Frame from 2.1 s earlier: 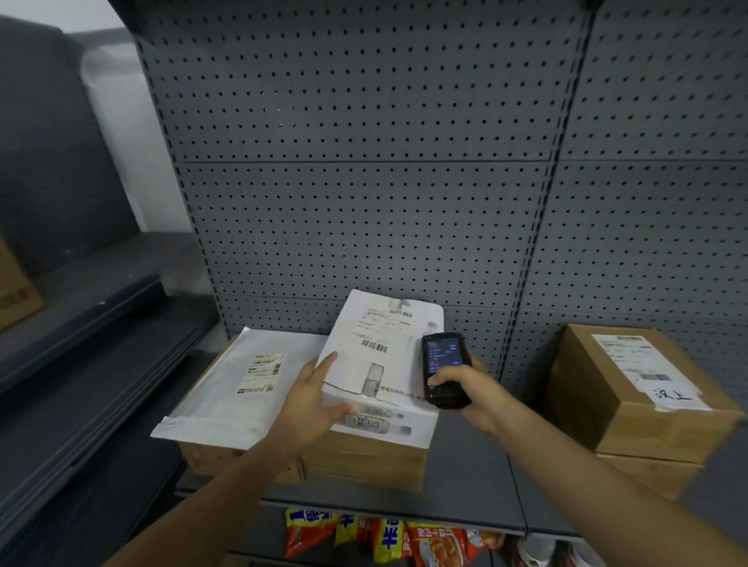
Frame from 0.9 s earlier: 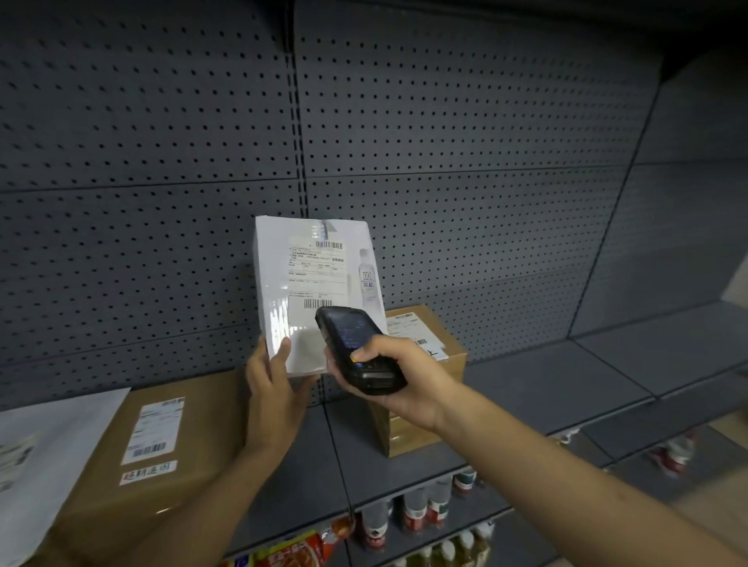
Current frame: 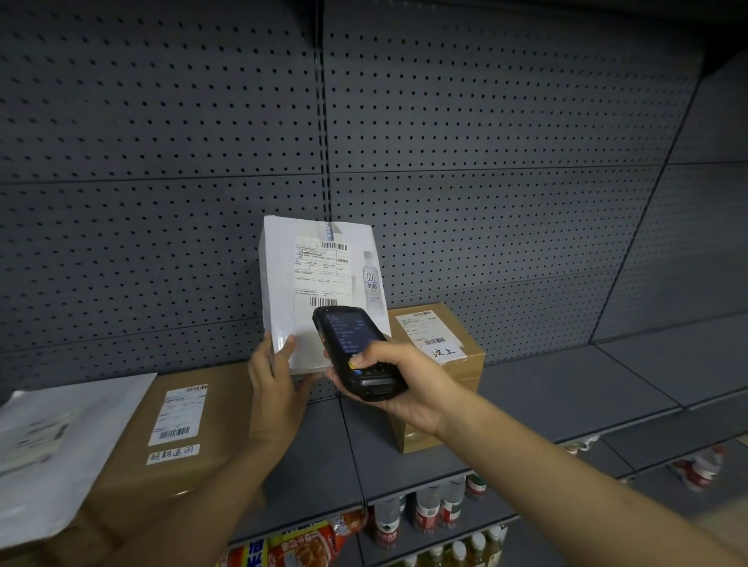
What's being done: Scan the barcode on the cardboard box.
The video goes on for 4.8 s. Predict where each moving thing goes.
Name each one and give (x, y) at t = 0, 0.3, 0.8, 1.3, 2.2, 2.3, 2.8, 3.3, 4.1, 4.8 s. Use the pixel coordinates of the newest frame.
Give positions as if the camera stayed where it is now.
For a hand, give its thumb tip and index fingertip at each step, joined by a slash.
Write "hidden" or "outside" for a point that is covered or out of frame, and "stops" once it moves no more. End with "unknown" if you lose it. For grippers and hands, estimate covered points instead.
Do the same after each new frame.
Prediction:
black handheld barcode scanner: (358, 351) (355, 351) (380, 384) (386, 416) (381, 417) (378, 414) (323, 402) (251, 409) (237, 431) (274, 427)
white carton: (324, 292) (325, 304) (329, 388) (341, 415) (345, 413) (343, 415) (347, 428) stops
flat brown cardboard box: (181, 433) (181, 433) (181, 433) (181, 433) (181, 433) (181, 433) (181, 433) (181, 433) (181, 433) (217, 422)
left hand: (314, 379)/(291, 336) (318, 387)/(291, 344) (326, 430)/(298, 390) (337, 452)/(313, 416) (337, 472)/(317, 429) (330, 478)/(317, 429) (239, 449)/(242, 405) (115, 479)/(125, 424) (123, 484)/(102, 449) (173, 492)/(157, 427)
right hand: (352, 368)/(327, 347) (349, 372)/(329, 346) (366, 402)/(365, 377) (372, 431)/(367, 421) (370, 428)/(363, 413) (367, 424)/(360, 412) (313, 416)/(306, 404) (230, 423)/(236, 408) (210, 446)/(226, 426) (246, 443)/(267, 419)

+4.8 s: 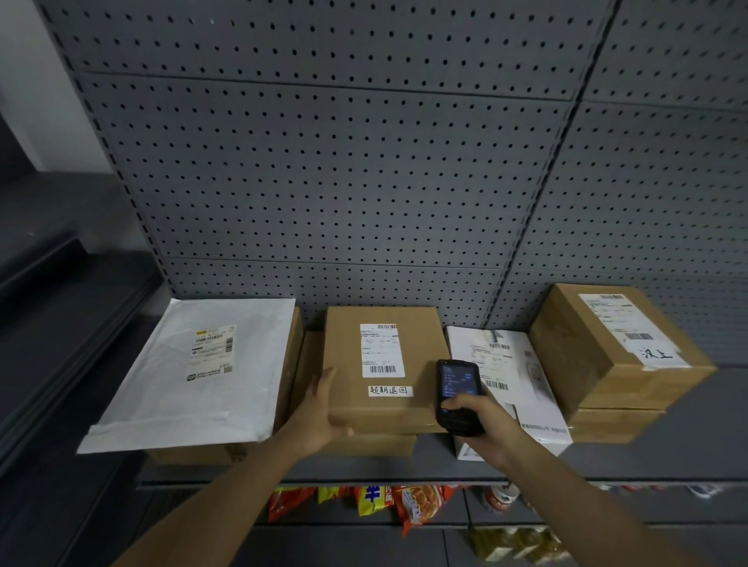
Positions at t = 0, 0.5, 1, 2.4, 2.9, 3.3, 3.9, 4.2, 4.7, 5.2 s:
black handheld barcode scanner: (460, 395) (471, 400) (508, 413) (498, 398) (488, 399) (474, 393) (468, 380) (464, 376) (513, 389) (568, 393)
flat brown cardboard box: (383, 368) (402, 379) (427, 328) (423, 264) (420, 265) (418, 265) (418, 266) (422, 269) (459, 315) (493, 345)
left hand: (355, 431)/(334, 362) (363, 435)/(346, 373) (383, 413)/(354, 356) (376, 375)/(353, 314) (374, 372)/(353, 312) (372, 368)/(345, 309) (365, 364)/(344, 306) (380, 363)/(350, 306) (421, 383)/(398, 328) (474, 407)/(448, 354)
right hand: (440, 408)/(443, 382) (454, 418)/(455, 381) (497, 442)/(481, 379) (496, 440)/(456, 367) (482, 434)/(453, 371) (465, 428)/(438, 363) (459, 408)/(436, 352) (453, 403)/(435, 349) (492, 412)/(495, 358) (554, 414)/(551, 366)

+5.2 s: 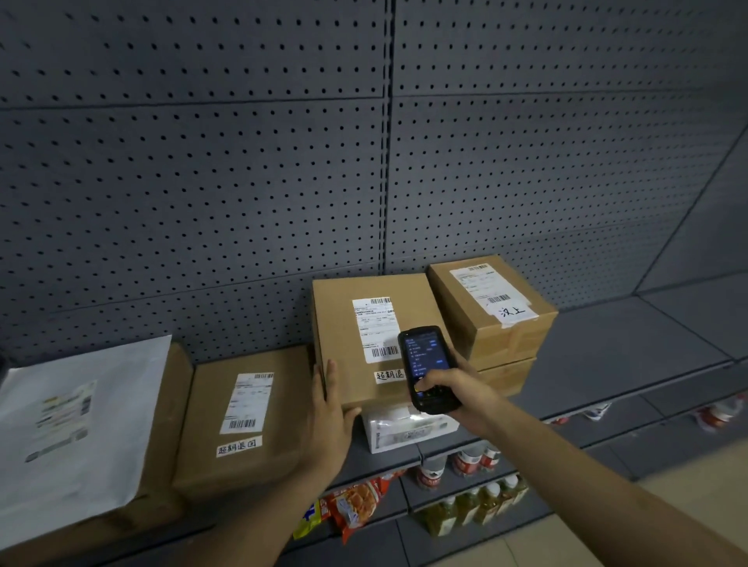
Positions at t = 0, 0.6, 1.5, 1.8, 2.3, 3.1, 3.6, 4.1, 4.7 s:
black handheld barcode scanner: (429, 368) (436, 375) (348, 378) (317, 398) (305, 422) (316, 457) (310, 469) (319, 481) (335, 534)
flat brown cardboard box: (376, 337) (390, 348) (404, 345) stops
flat brown cardboard box: (245, 415) (245, 415) (245, 415) (245, 415) (245, 415) (252, 443) (248, 445) (246, 459) (240, 456)
left hand: (359, 402)/(324, 357) (379, 403)/(345, 357) (253, 458)/(246, 410) (235, 469)/(232, 417) (238, 480)/(238, 431) (240, 522)/(216, 455) (240, 518)/(211, 454) (242, 530)/(205, 473) outside/(194, 504)
right hand: (415, 391)/(417, 345) (427, 396)/(423, 358) (335, 404)/(334, 377) (300, 425)/(314, 380) (284, 446)/(304, 398) (300, 481)/(311, 434) (292, 495)/(306, 443) (300, 511)/(312, 458) outside/(317, 496)

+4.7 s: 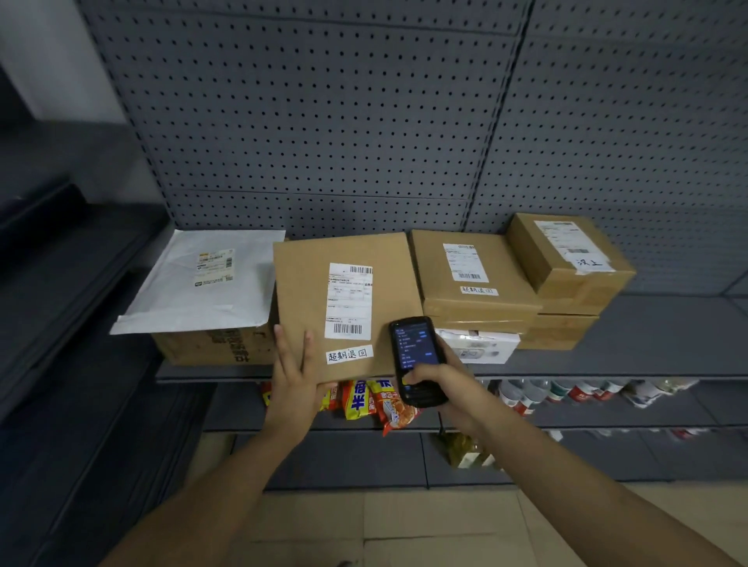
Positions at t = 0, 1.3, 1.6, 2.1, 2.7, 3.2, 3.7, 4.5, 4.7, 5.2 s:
black handheld barcode scanner: (418, 360) (399, 284) (392, 286) (406, 286) (505, 298) (546, 283) (532, 272) (280, 254) (233, 255) (213, 267)
flat brown cardboard box: (348, 306) (344, 185) (347, 183) (368, 184) (459, 235) (471, 252) (473, 249) (464, 250) stops
left hand: (332, 392)/(310, 332) (302, 287)/(296, 222) (314, 289)/(298, 222) (340, 287)/(316, 217) (442, 276)/(424, 227) (474, 274)/(452, 237) (467, 271)/(448, 234) (211, 262)/(205, 242) (163, 264)/(159, 245) (136, 281)/(131, 277)
right hand: (404, 382)/(407, 337) (387, 311)/(364, 267) (379, 314)/(361, 268) (390, 319)/(381, 269) (486, 311)/(485, 286) (530, 294)/(530, 271) (517, 283)/(520, 255) (262, 270)/(271, 241) (212, 270)/(224, 245) (194, 281)/(206, 256)

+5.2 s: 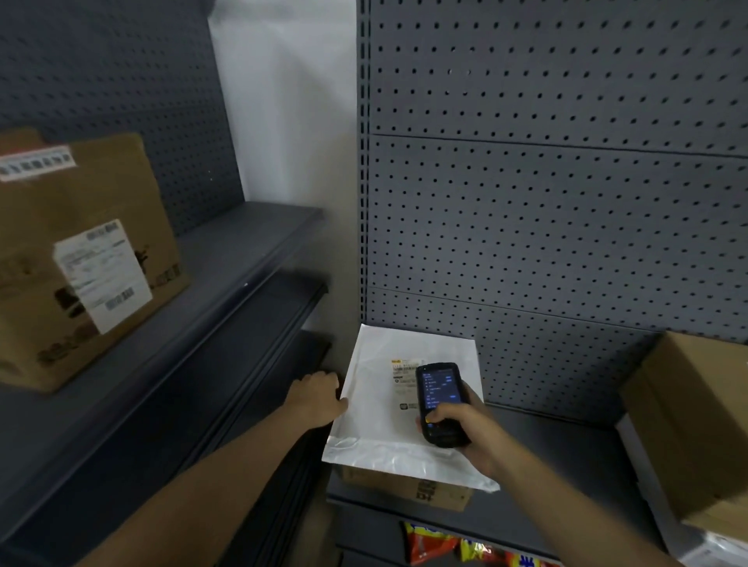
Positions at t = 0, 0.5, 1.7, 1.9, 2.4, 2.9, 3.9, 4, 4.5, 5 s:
black handheld barcode scanner: (443, 403) (446, 413) (432, 362) (425, 366) (427, 366) (430, 371) (475, 392) (482, 392) (540, 420) outside
white padded mailer: (409, 403) (412, 400) (380, 298) (379, 294) (379, 295) (379, 295) (435, 294) (440, 294) (485, 295) (644, 294)
left hand: (348, 396)/(337, 384) (358, 386)/(350, 387) (307, 316)/(309, 306) (305, 317)/(308, 305) (310, 317)/(310, 305) (310, 321)/(307, 306) (358, 317)/(359, 304) (364, 317)/(366, 305) (410, 315)/(412, 304) (578, 315)/(575, 300)
right hand: (427, 421)/(429, 383) (431, 434)/(434, 390) (429, 398)/(406, 341) (420, 401)/(397, 343) (419, 401)/(400, 345) (420, 407)/(399, 351) (460, 430)/(450, 354) (465, 432)/(458, 355) (519, 452)/(514, 378) (725, 492)/(726, 409)

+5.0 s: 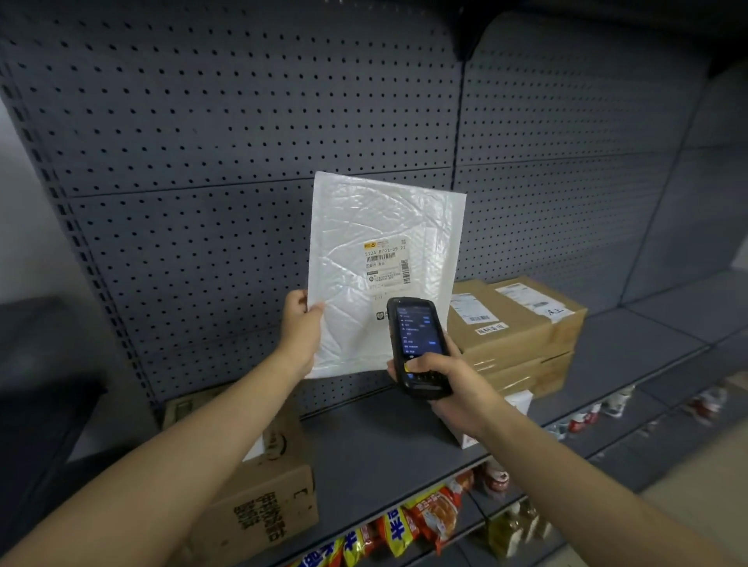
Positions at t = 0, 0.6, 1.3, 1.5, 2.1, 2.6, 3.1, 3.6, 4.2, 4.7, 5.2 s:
black handheld barcode scanner: (420, 346) (552, 301) (544, 316) (546, 309) (450, 303) (315, 373) (294, 413) (296, 422) (309, 436) (383, 465) (454, 507)
white padded mailer: (381, 275) (446, 301) (443, 334) (446, 335) (467, 309) stops
brown carton with black print: (243, 479) (243, 479) (243, 479) (243, 479) (243, 479) (243, 479) (228, 452) (231, 452) (232, 442) (261, 454) (313, 427)
left hand: (320, 303)/(315, 293) (452, 294)/(455, 289) (445, 328)/(439, 335) (431, 327)/(433, 331) (344, 360)/(338, 359) (213, 438)/(206, 426) (219, 492)/(191, 454) (217, 525)/(174, 454) (225, 533)/(164, 462) (277, 563)/(181, 506) (314, 540)/(216, 481)
right hand: (406, 373)/(400, 325) (546, 316)/(532, 288) (540, 324)/(527, 303) (536, 319)/(535, 297) (440, 319)/(444, 285) (298, 391)/(314, 352) (275, 433)/(288, 394) (278, 443)/(290, 404) (291, 460)/(302, 413) (373, 502)/(366, 433) outside/(418, 448)

